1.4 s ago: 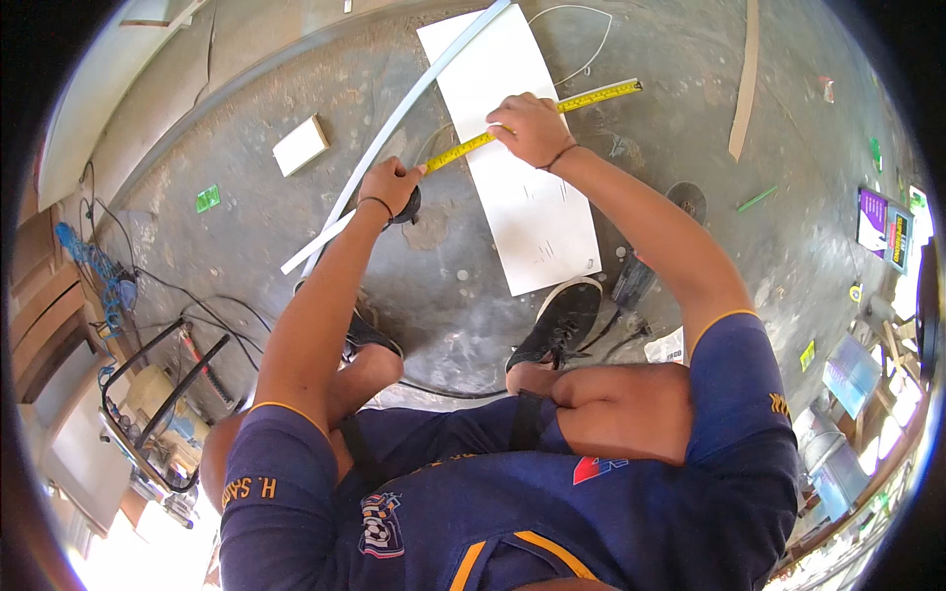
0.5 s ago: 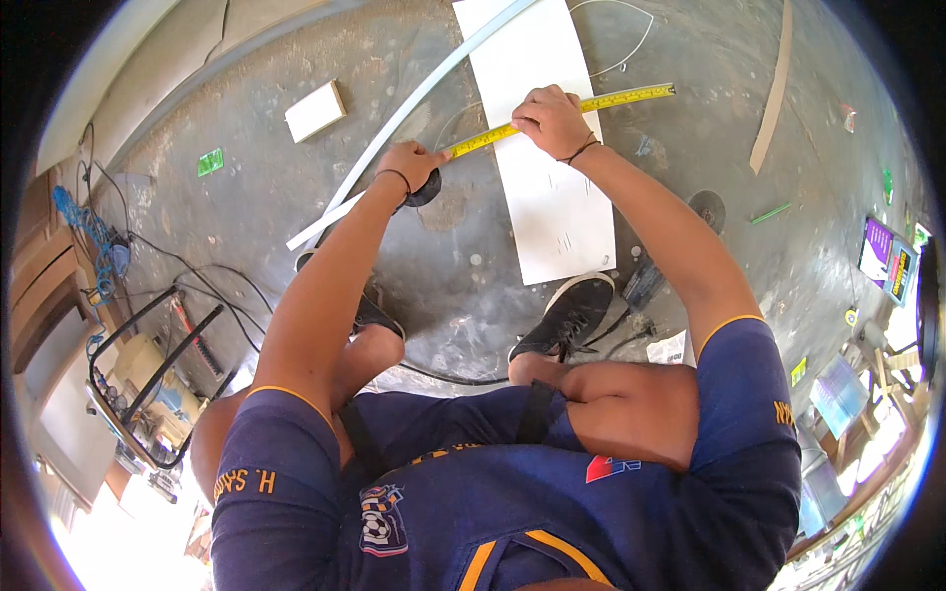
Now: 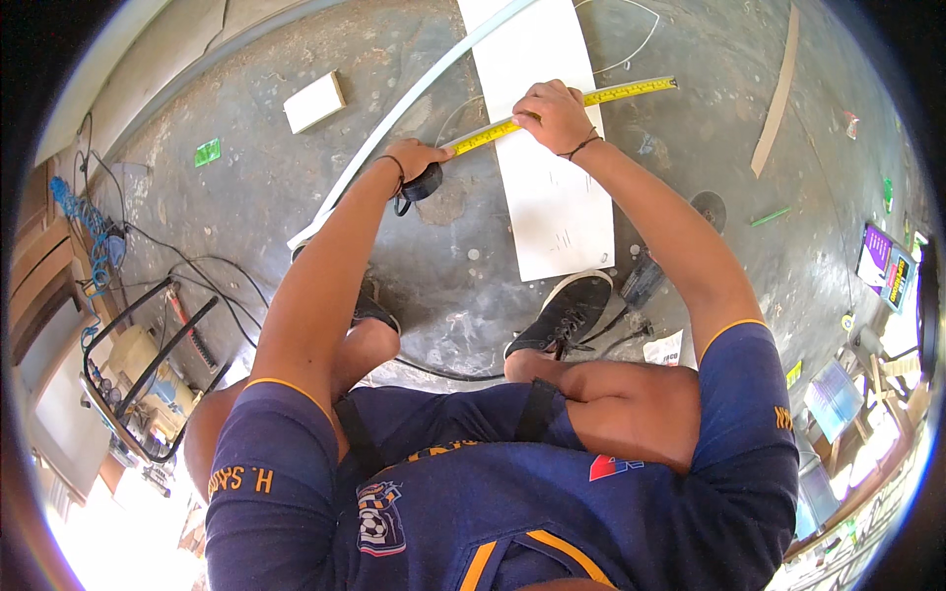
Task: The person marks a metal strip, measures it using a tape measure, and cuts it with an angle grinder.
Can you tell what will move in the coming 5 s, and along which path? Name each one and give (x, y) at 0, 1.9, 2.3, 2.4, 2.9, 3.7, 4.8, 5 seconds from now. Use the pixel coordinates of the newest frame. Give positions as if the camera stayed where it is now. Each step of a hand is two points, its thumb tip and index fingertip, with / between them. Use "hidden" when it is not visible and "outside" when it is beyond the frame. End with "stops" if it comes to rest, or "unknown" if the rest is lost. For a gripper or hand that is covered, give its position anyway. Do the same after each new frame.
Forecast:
small black marker: hidden hidden hidden (734, 40) (484, 85) (480, 113) (460, 134) (474, 131)

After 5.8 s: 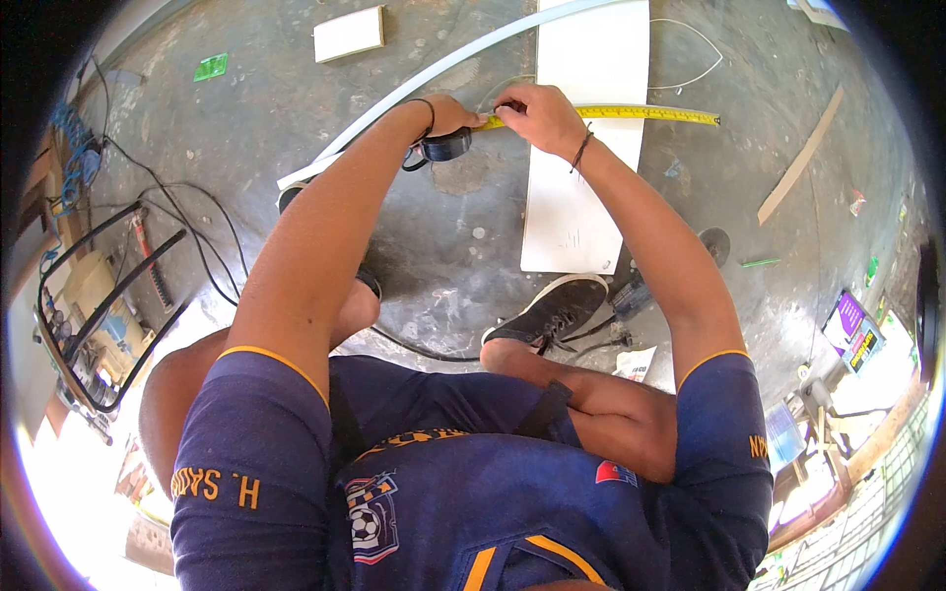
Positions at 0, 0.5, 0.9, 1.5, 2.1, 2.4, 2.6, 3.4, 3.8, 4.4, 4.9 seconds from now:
black tape measure with yellow blade: (446, 145) (446, 145) (445, 145) (445, 145) (447, 145) (447, 144) (447, 144) (447, 144) (446, 144) (467, 144) (372, 13)
left hand: (487, 122)/(451, 136) (488, 119)/(448, 136) (487, 121)/(450, 136) (488, 122)/(450, 136) (487, 122)/(452, 136) (488, 123)/(452, 135) (486, 121)/(451, 137) (486, 121)/(453, 137) (488, 121)/(454, 137) (508, 136)/(485, 66) (430, 11)/outside

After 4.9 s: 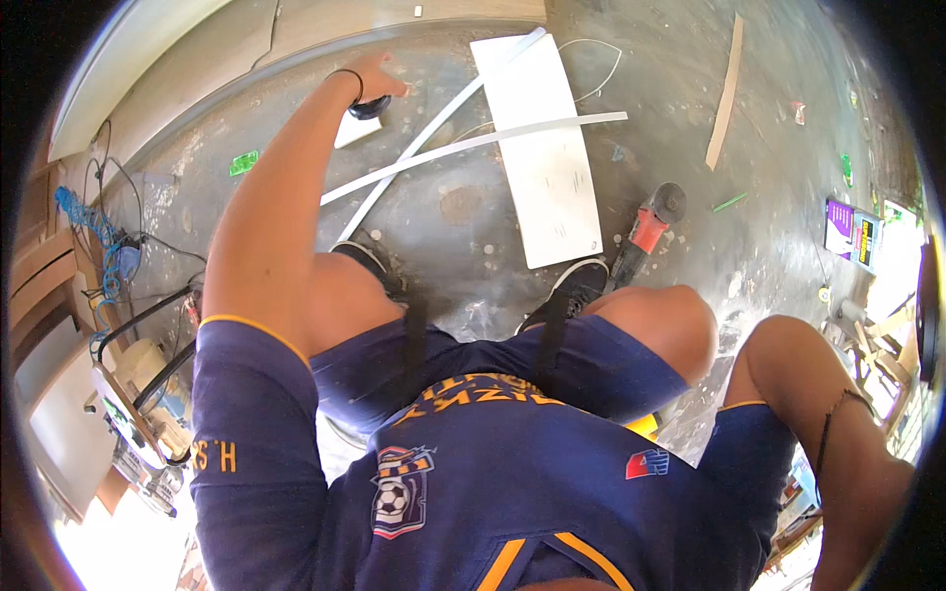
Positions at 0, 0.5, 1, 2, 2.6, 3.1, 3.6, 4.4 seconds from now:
black tape measure with yellow blade: (371, 106) (344, 94) (345, 94) (306, 140) hidden hidden (326, 179) (326, 179)
shorter silver metal strip: (461, 145) (461, 145) (461, 145) (451, 158) (528, 154) (625, 23) (542, 136) (509, 137)
left hand: (403, 96)/(386, 59) (393, 71)/(378, 82) (396, 68)/(390, 77) (321, 109)/(301, 107) (302, 176)/(292, 156) (293, 185)/(287, 163) (385, 119)/(375, 106) (483, 154)/(479, 144)
right hand: (778, 306)/(767, 264) (471, 315)/(461, 297) (492, 401)/(481, 379) (481, 152)/(476, 144) (562, 146)/(555, 143) (614, 31)/(633, 35) (552, 124)/(545, 129) (636, 234)/(642, 231)

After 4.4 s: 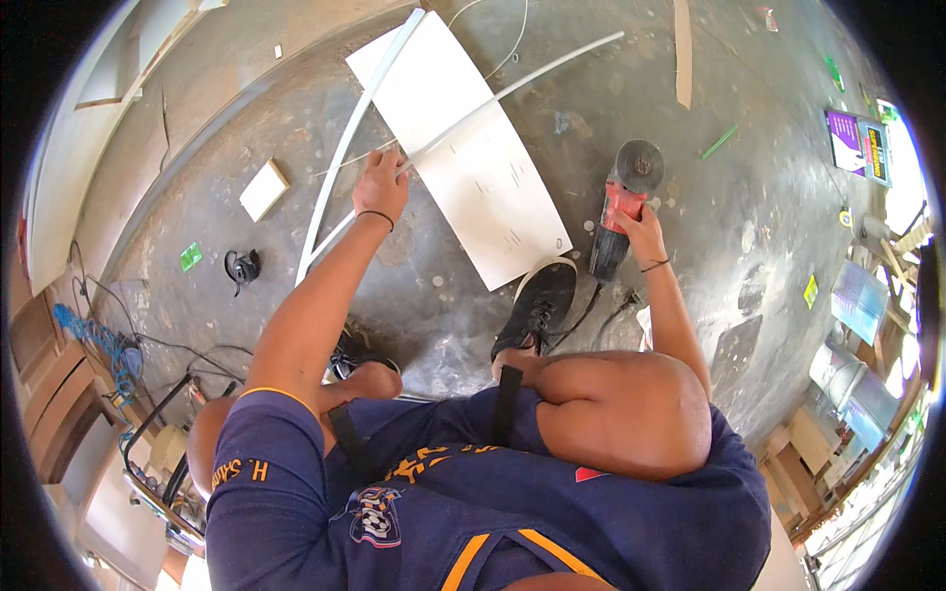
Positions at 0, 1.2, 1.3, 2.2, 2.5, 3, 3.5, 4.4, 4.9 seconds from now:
shorter silver metal strip: (432, 143) (432, 141) (432, 141) (432, 141) (432, 141) (432, 141) (457, 155) (472, 172) (473, 171)
red and black angle grinder: (621, 210) (591, 169) (592, 169) (555, 114) (553, 168) (568, 168) (582, 198) (561, 196) (560, 194)
left hand: (405, 174)/(398, 164) (586, 282)/(553, 203) (579, 280)/(552, 204) (590, 217)/(558, 202) (596, 261)/(573, 248) (552, 257)/(536, 217) (423, 187)/(411, 186) (450, 187)/(426, 203) (450, 188)/(427, 202)
right hand: (615, 212)/(622, 205) (594, 168)/(581, 157) (596, 166)/(582, 157) (553, 107)/(548, 109) (544, 176)/(548, 168) (564, 175)/(566, 161) (571, 209)/(581, 187) (553, 210)/(567, 189) (551, 209)/(565, 186)

